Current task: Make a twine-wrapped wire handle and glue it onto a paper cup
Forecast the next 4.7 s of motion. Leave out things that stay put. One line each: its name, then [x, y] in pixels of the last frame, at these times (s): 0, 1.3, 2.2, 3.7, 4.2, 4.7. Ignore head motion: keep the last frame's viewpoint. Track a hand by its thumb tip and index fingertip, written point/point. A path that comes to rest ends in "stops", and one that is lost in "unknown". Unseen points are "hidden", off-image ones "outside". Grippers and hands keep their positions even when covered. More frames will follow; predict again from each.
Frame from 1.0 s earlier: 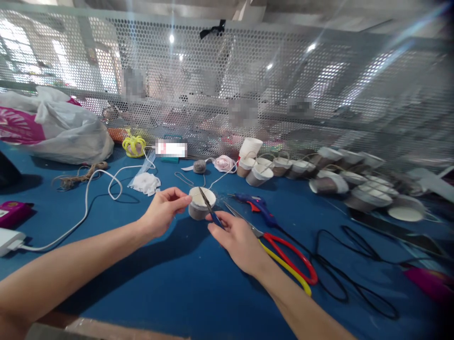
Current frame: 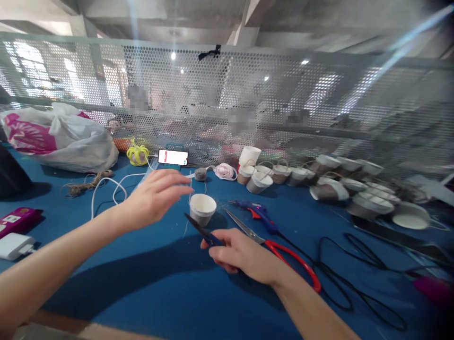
blue-handled pliers: [206, 234] [219, 217] [211, 220] [214, 224] stops
thin metal wire: [189, 210] hidden hidden hidden [161, 249] [162, 249]
left hand: [179, 196]/[191, 193] [196, 217]/[190, 219] [190, 203]/[191, 207] [192, 203]/[190, 211] stops
right hand: [210, 250]/[204, 250] [213, 228]/[213, 221] [205, 232]/[202, 225] [209, 234]/[207, 225] stops

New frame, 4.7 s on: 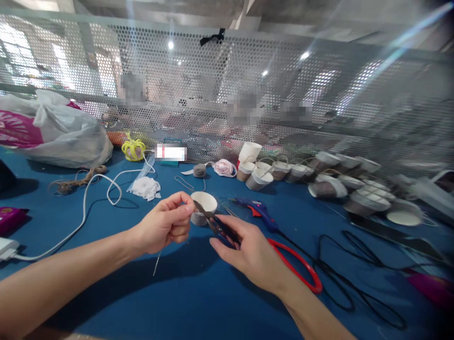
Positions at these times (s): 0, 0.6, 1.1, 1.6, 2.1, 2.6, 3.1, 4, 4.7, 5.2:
blue-handled pliers: [216, 225] [213, 222] [215, 224] [214, 223] [214, 223] [216, 219] [214, 223] [212, 224] [212, 225] [222, 214]
thin metal wire: [160, 255] [152, 254] [146, 253] [148, 252] [149, 251] hidden hidden hidden hidden [180, 187]
left hand: [195, 205]/[188, 211] [191, 208]/[193, 212] [193, 211]/[190, 217] [195, 206]/[192, 214] [196, 204]/[191, 214] [196, 205]/[198, 218] [195, 206]/[197, 219] [197, 209]/[199, 220] [193, 208]/[194, 222] [182, 192]/[185, 202]
right hand: [211, 238]/[207, 225] [209, 235]/[202, 229] [215, 238]/[210, 227] [210, 237]/[205, 237] [209, 237]/[205, 228] [212, 234]/[205, 231] [210, 236]/[204, 233] [208, 237]/[204, 237] [207, 238]/[202, 232] [216, 227]/[217, 213]

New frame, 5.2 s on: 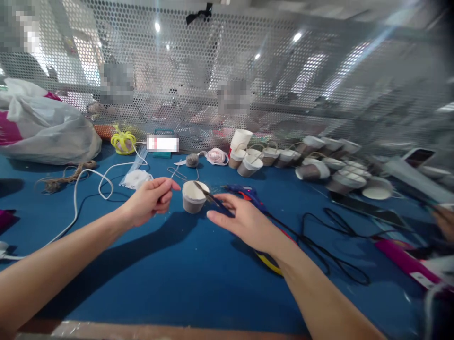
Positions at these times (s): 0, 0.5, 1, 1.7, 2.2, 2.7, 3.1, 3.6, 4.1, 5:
blue-handled pliers: [215, 200] [217, 166] [217, 169] [218, 176] stops
thin metal wire: [172, 177] [183, 187] [184, 180] [192, 204] [199, 209] [204, 199] stops
left hand: [175, 182]/[178, 191] [181, 190]/[184, 203] [186, 181]/[189, 193] [197, 206]/[198, 224] [199, 213]/[203, 222] [196, 217]/[193, 222] [191, 211]/[193, 219] stops
right hand: [209, 212]/[210, 200] [215, 175]/[214, 168] [205, 163]/[201, 164] [199, 193]/[198, 194] [205, 193]/[205, 196] [197, 202]/[197, 207] [196, 203]/[195, 209] [195, 204]/[194, 206] [197, 203]/[196, 204] [196, 201]/[196, 202]

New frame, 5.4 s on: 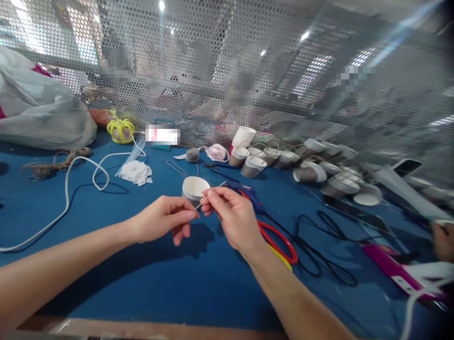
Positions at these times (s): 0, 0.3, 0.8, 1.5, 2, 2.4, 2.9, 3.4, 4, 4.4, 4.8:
thin metal wire: [204, 200] [209, 195] [215, 193] [216, 192] [214, 194] [212, 198] [205, 208] [187, 226] hidden hidden hidden
left hand: [199, 214]/[194, 223] [196, 210]/[191, 222] [196, 216]/[191, 224] [197, 218]/[189, 227] [199, 224]/[189, 228] [196, 225]/[183, 232] [190, 213]/[195, 208] [189, 198]/[195, 198] [192, 184]/[189, 192] [189, 179]/[187, 190] [190, 180]/[186, 191]
right hand: [208, 193]/[204, 196] [199, 198]/[197, 204] [198, 200]/[197, 205] [203, 196]/[203, 202] [194, 206]/[196, 209] [202, 199]/[202, 203] [204, 197]/[203, 202] [186, 219]/[187, 227] [225, 166]/[225, 171] [197, 166]/[196, 171] [201, 169]/[202, 175]

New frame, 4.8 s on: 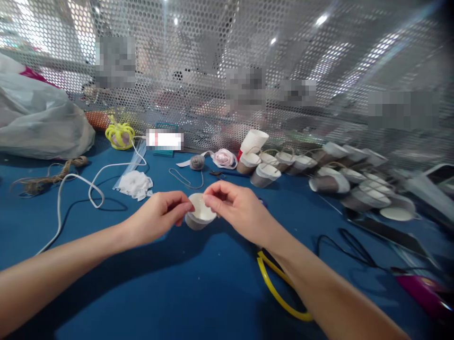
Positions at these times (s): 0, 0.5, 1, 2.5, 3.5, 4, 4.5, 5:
gray-wrapped paper cup: [201, 212] [188, 197] [179, 191] stops
blue hot glue gun: [256, 207] [256, 207] [252, 204] [260, 229] [261, 229] [261, 230] [261, 232] [256, 235]
left hand: [193, 205]/[189, 218] [182, 190]/[183, 193] [181, 190]/[182, 197] [208, 214]/[197, 216] stops
right hand: [206, 194]/[207, 199] [181, 212]/[194, 177] [246, 198]/[251, 197] [243, 236]/[249, 261] [242, 236]/[253, 267] [243, 238]/[245, 260] [242, 235]/[249, 258] [243, 237]/[237, 241]

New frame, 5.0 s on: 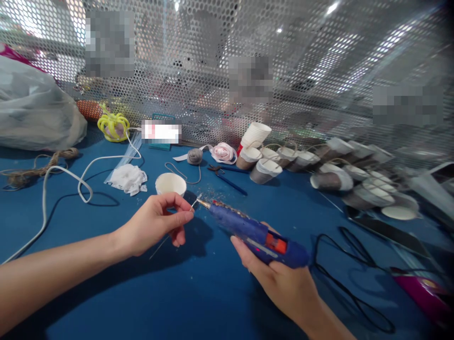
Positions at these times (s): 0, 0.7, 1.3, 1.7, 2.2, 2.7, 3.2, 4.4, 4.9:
thin metal wire: [176, 228] [177, 235] [177, 235] [176, 235] [177, 232] [177, 229] [177, 228] [177, 230] [191, 204]
blue hot glue gun: [254, 234] [256, 233] [258, 232] [258, 232] [264, 230] [265, 229] [265, 228] [267, 225] [266, 192]
left hand: [199, 212]/[188, 214] [200, 212]/[190, 217] [201, 213]/[191, 219] [200, 213]/[190, 220] [198, 212]/[189, 218] [196, 214]/[187, 218] [197, 212]/[188, 216] [199, 209]/[189, 215] [189, 208]/[186, 212]
right hand: [239, 237]/[233, 241] [239, 237]/[232, 238] [239, 238]/[240, 258] [239, 243]/[237, 256] [243, 238]/[247, 262] [245, 240]/[252, 264] [244, 241]/[243, 255] [245, 229]/[237, 243] [259, 201]/[260, 209]

